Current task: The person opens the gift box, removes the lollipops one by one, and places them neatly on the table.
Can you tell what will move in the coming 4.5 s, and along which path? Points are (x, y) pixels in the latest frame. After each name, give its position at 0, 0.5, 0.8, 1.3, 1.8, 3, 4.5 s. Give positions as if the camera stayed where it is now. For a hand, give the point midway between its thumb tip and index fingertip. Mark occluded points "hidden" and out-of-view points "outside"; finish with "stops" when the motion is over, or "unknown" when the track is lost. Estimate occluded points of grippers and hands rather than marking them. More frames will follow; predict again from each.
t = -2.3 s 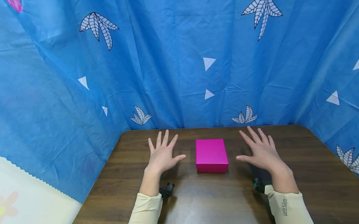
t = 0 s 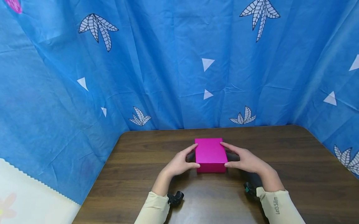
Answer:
magenta gift box lid: (211, 151) (211, 147) (211, 147) (214, 142) (216, 139) (214, 139) (207, 139)
left hand: (199, 155) (198, 151) (198, 150) (198, 146) (195, 140) (196, 139) (191, 139)
right hand: (223, 155) (223, 151) (224, 150) (228, 143) (231, 139) (229, 140) (220, 142)

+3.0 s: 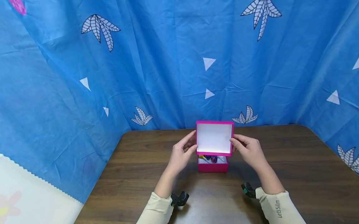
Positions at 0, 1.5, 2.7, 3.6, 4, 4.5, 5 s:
magenta gift box lid: (215, 138) (208, 138) (189, 137) (173, 143) (170, 147) (170, 152) (170, 155)
left hand: (197, 139) (193, 138) (178, 141) (162, 147) (157, 147) (157, 152) (157, 155)
right hand: (231, 139) (221, 142) (203, 143) (184, 149) (181, 153) (181, 158) (181, 163)

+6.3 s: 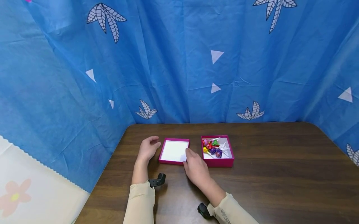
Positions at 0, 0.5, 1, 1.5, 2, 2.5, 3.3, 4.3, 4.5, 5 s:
pink lollipop: (206, 142) (206, 142) (206, 142) (206, 142) (206, 142) (206, 142) (206, 142) (207, 138) (212, 134) (231, 130)
left hand: (158, 141) (172, 127) (196, 135) (207, 149) stops
right hand: (183, 157) (190, 143) (208, 136) (210, 138) (210, 141) (209, 140) (204, 142) (206, 138) (212, 134) (231, 129)

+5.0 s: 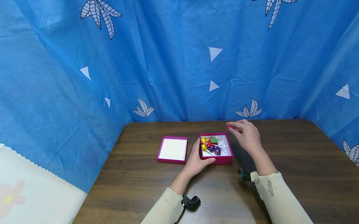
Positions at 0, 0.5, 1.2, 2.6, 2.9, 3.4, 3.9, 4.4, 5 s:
pink lollipop: (229, 128) (236, 133) (239, 143) stops
right hand: (229, 127) (237, 132) (239, 138) (239, 139) (241, 136) (235, 126) (218, 134) (215, 138) (214, 140)

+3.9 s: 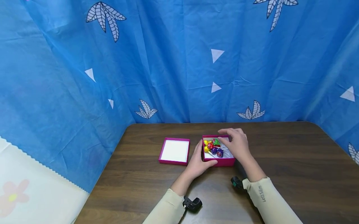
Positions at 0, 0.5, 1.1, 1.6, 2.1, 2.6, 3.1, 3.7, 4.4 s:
green lollipop: (217, 143) (217, 143) (216, 142) (216, 142) (216, 142) (216, 142) (216, 138) (230, 127) (247, 132)
right hand: (220, 135) (217, 139) (216, 141) (216, 143) (216, 143) (216, 141) (217, 138) (231, 127) (247, 128)

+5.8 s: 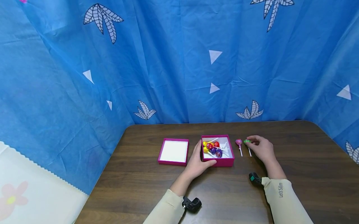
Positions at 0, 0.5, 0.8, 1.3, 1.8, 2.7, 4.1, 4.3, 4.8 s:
right hand: (249, 141) (249, 140) (249, 140) (250, 139) (250, 129) (219, 137) (209, 146) stops

